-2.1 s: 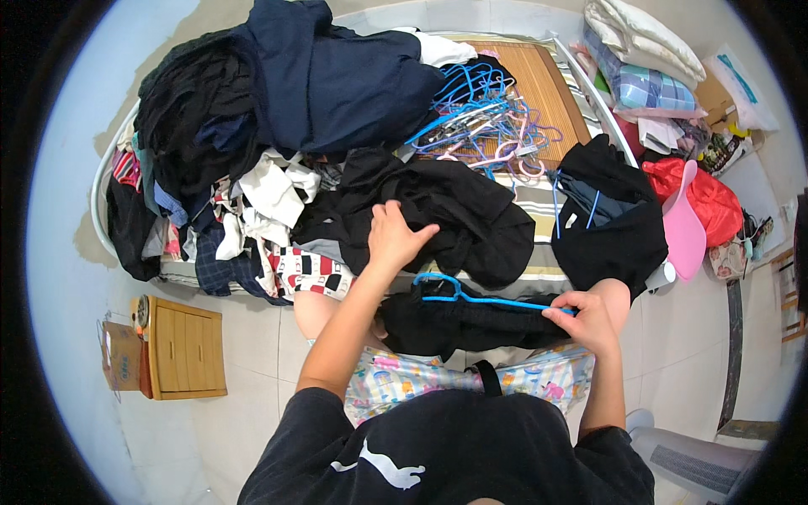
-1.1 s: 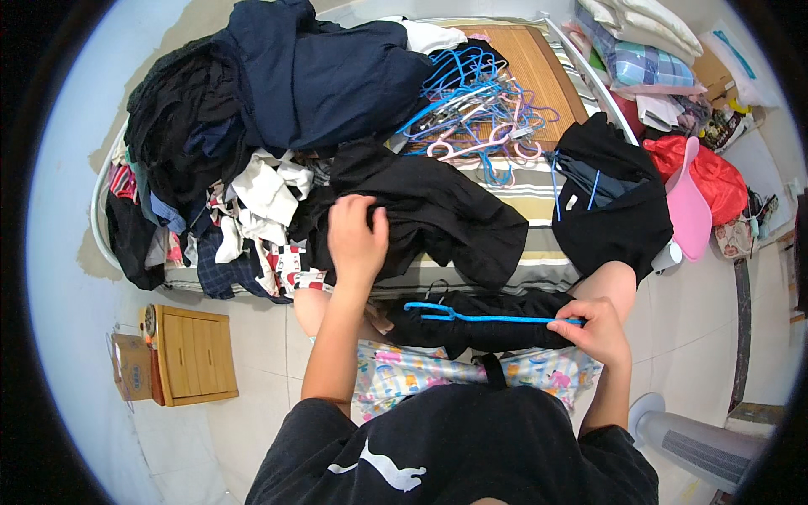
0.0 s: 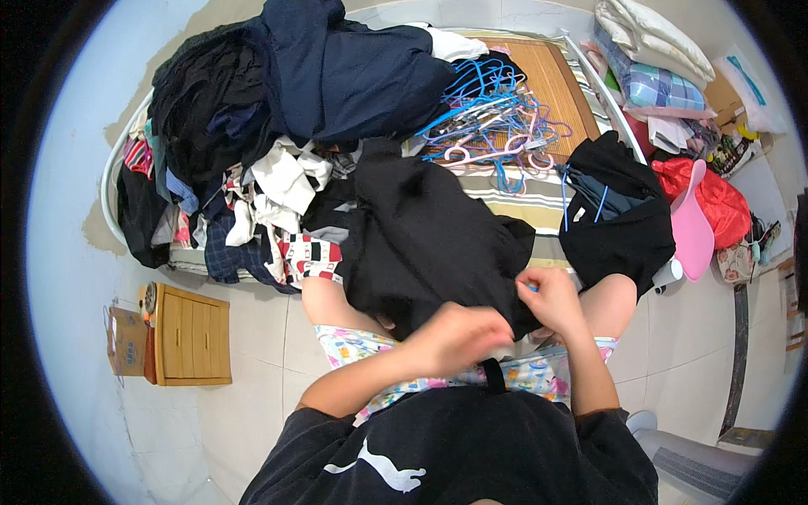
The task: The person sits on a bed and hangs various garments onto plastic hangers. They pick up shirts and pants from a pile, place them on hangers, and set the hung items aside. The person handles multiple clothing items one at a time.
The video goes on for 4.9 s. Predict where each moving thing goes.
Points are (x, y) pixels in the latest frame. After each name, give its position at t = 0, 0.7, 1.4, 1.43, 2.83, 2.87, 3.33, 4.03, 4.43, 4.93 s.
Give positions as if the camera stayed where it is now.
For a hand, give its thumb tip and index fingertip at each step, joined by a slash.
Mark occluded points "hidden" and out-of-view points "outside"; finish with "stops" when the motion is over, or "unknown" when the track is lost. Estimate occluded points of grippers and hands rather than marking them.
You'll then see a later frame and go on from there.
black short-sleeved top: (429, 246) (437, 259) (466, 266) (466, 266) (493, 279) (492, 279) (497, 255) (489, 249) (472, 241) (489, 252)
blue plastic hanger: hidden hidden hidden hidden (418, 267) (417, 268) (379, 234) (372, 219) (381, 200) (442, 201)
left hand: (506, 342)/(505, 338) (364, 236)/(368, 241) (411, 257)/(413, 239) (413, 260)/(414, 241) (438, 293)/(431, 292) (439, 294)/(434, 293) (401, 242)/(404, 251) (380, 203)/(399, 213) (379, 181)/(401, 191) (456, 211)/(466, 213)
right hand: (515, 285)/(521, 283) (513, 281)/(515, 274) (547, 288)/(552, 289) (545, 288)/(550, 289) (561, 262)/(536, 259) (567, 259)/(539, 256) (622, 248)/(611, 239) (578, 271)/(556, 261) (545, 307)/(517, 292) (582, 252)/(589, 246)

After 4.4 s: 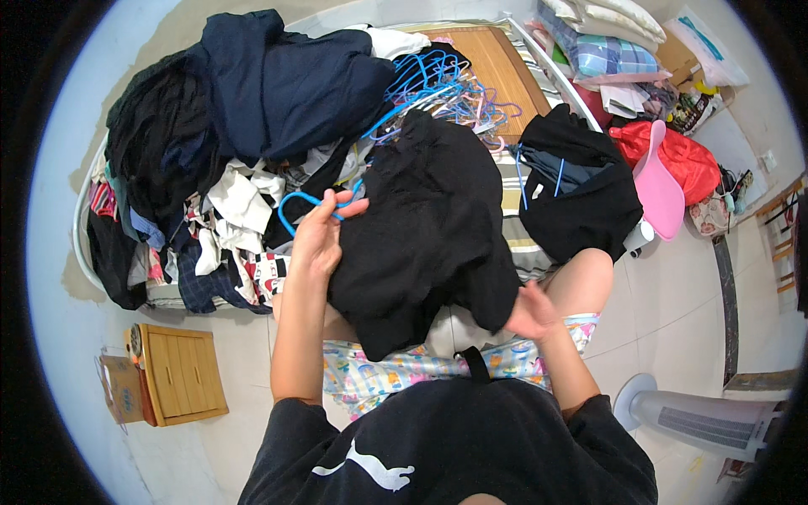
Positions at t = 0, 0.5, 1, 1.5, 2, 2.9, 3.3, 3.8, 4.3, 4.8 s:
black short-sleeved top: (427, 234) (443, 242) (443, 289) (435, 275) (436, 273) (426, 275) (429, 279) (447, 257) (443, 237) (450, 270)
blue plastic hanger: (331, 208) (386, 199) (472, 253) (458, 226) (461, 246) (475, 243) (467, 252) (526, 202) (523, 156) (483, 196)
left hand: (326, 190)/(350, 195) (401, 206)/(413, 207) (367, 250)/(364, 240) (379, 259)/(375, 244) (385, 266)/(361, 243) (377, 282)/(403, 278) (398, 269)/(407, 258) (322, 258)/(326, 256) (402, 314)/(388, 308) (365, 241)/(365, 230)
right hand: (512, 288)/(482, 278) (541, 227)/(547, 221) (507, 261)/(496, 245) (493, 255)/(488, 242) (496, 268)/(490, 256) (507, 268)/(502, 254) (499, 277)/(495, 264) (540, 239)/(538, 228) (542, 195)/(542, 183) (520, 220)/(512, 204)

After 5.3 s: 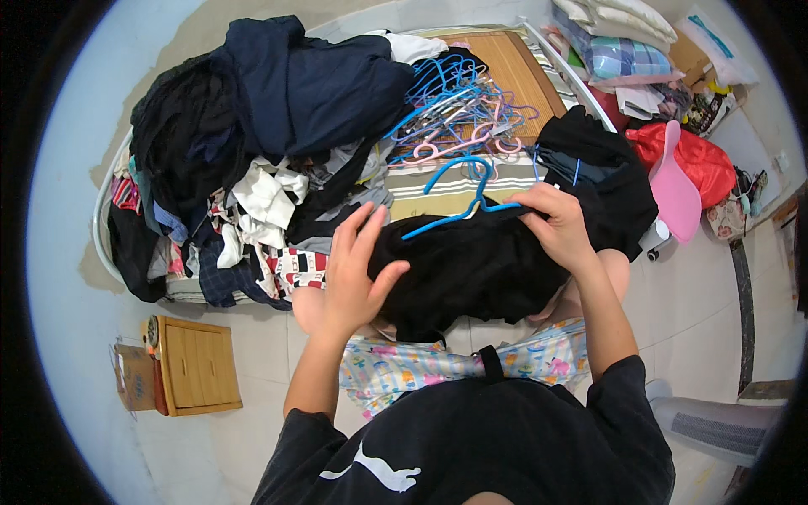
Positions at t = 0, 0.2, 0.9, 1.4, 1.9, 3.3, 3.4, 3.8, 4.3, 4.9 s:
black short-sleeved top: (467, 268) (457, 258) (439, 225) (432, 214) (425, 211) (308, 208) (307, 214) (342, 212) (623, 164) (632, 199)
blue plastic hanger: (476, 205) (425, 179) (332, 147) (370, 105) (364, 103) (222, 215) (221, 220) (248, 216) (469, 97) (552, 143)
left hand: (402, 250)/(387, 212) (376, 229)/(371, 222) (307, 201)/(305, 199) (349, 152)/(345, 151) (332, 151)/(326, 154) (243, 251)/(245, 250) (244, 258)/(246, 258) (272, 272)/(267, 267) (482, 184)/(483, 175) (573, 169)/(567, 174)
right hand: (521, 214)/(511, 200) (524, 186)/(524, 173) (562, 219)/(567, 215) (398, 314)/(385, 286) (455, 326)/(452, 325) (403, 281)/(398, 253) (415, 269)/(409, 254) (439, 243)/(440, 231) (698, 235)/(713, 219) (660, 177)/(662, 161)

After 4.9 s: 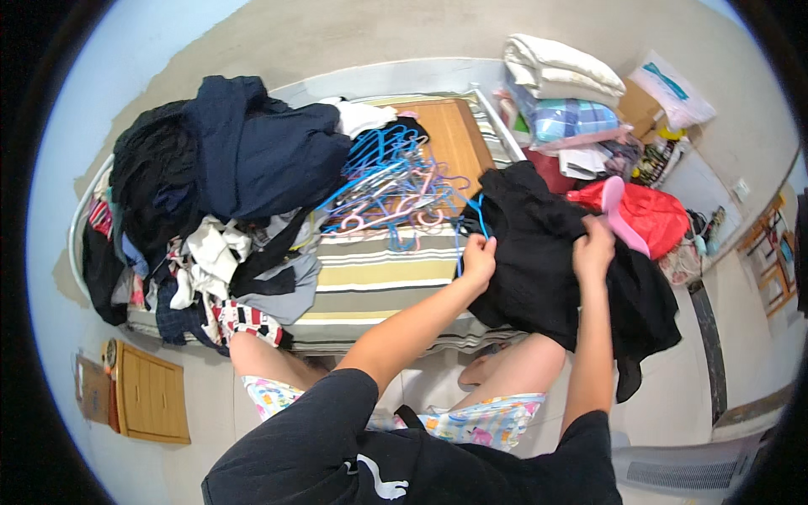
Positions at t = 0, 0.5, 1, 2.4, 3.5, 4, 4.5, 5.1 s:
black short-sleeved top: (562, 265) (545, 251) stops
blue plastic hanger: (480, 215) (471, 249) (471, 233) stops
black garment with colorful patches: (269, 259) (269, 259) (269, 259) (322, 288) (342, 278) (349, 285) stops
left hand: (499, 239)/(494, 244) (473, 288)/(475, 283) (316, 278)/(314, 273) (293, 284)/(285, 274) (312, 293)/(312, 290) (333, 200)/(333, 195) (326, 174)/(323, 177) (336, 206)/(330, 201)
right hand: (591, 240)/(593, 223) (493, 294)/(494, 272) (471, 282)/(470, 265) (368, 271)/(369, 268) (414, 281)/(416, 272) (414, 270)/(419, 270) stops

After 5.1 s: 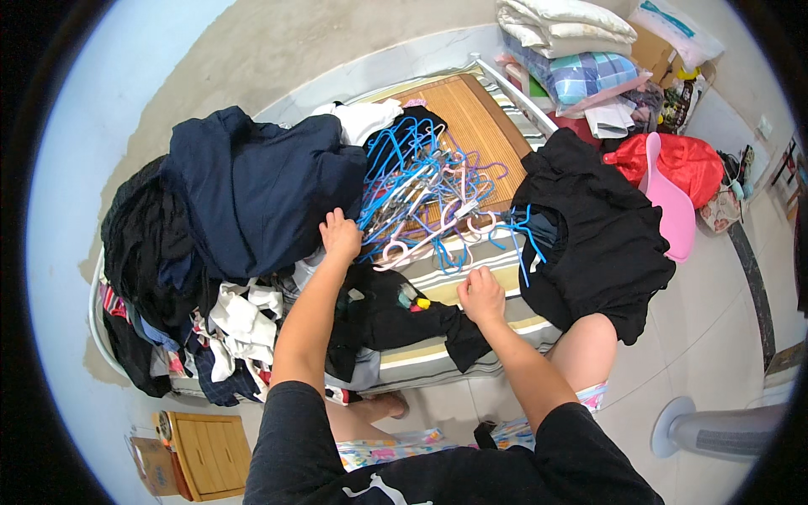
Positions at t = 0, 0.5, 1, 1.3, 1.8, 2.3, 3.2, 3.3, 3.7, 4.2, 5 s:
black garment with colorful patches: (401, 313) (401, 313) (401, 313) (401, 313) (401, 313) (401, 313) (369, 346) (361, 352) (358, 346) (365, 346) (345, 333)
blue plastic hanger: (398, 189) (404, 174) (404, 185) (399, 200) (348, 371) (419, 353) (405, 334) (402, 334) (372, 338) (414, 324) (337, 368)
gray garment: (360, 370) (360, 370) (360, 370) (360, 370) (360, 370) (360, 370) (360, 370) (360, 370) (360, 370) (360, 370) (315, 340)
left hand: (358, 231)/(349, 227) (402, 196)/(387, 200) (420, 204)/(407, 213) (400, 218)/(392, 239) (439, 399)/(427, 399) (416, 335)/(411, 323) (325, 401)/(318, 402) (315, 405)/(309, 406) (320, 345)/(315, 346) (336, 330)/(328, 327) (299, 346)/(297, 338)
right hand: (465, 283)/(471, 282) (465, 281)/(471, 282) (463, 282)/(470, 280) (463, 283)/(469, 281) (451, 308)/(442, 300) (507, 390)/(482, 363) (513, 379)/(497, 350) (513, 377)/(499, 349) (501, 371)/(488, 343) (511, 314)/(508, 307) (369, 369)/(348, 354)

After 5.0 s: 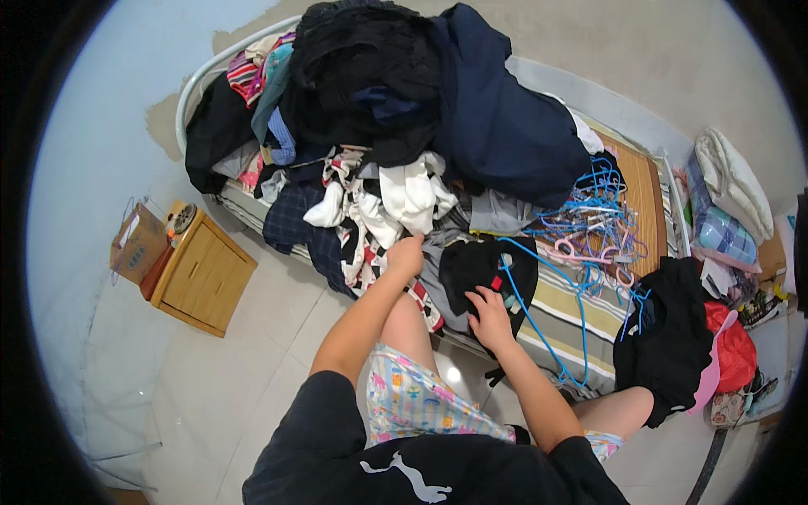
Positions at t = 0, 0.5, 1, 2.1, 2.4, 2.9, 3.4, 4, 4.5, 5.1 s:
black garment with colorful patches: (486, 275) (510, 282) (499, 328) stops
gray garment: (436, 259) (498, 183) (482, 271) (445, 282) stops
white sweatshirt: (414, 189) (414, 189) (414, 189) (446, 221) (518, 294) (533, 272) (494, 240) (615, 291) (641, 350) (575, 384)
plain black garment: (398, 143) (398, 143) (398, 143) (398, 143) (413, 193) (408, 215) (418, 213) (411, 226) (429, 230) (429, 230)
left hand: (417, 253)/(418, 245) (467, 170)/(465, 157) (453, 260)/(448, 256) (389, 217)/(376, 210) (404, 225)/(371, 212) (382, 227)/(372, 226) (442, 245)/(439, 219) (390, 240)/(381, 223) (532, 334)/(548, 267) (498, 311)/(500, 308)
right hand: (471, 317)/(469, 292) (507, 306)/(510, 298) (534, 294)/(533, 281) (476, 242)/(475, 229) (568, 339)/(572, 302) (609, 326)/(613, 324) (485, 243)/(491, 231) (726, 328)/(723, 295) (711, 380)/(715, 344) (659, 368)/(649, 359)

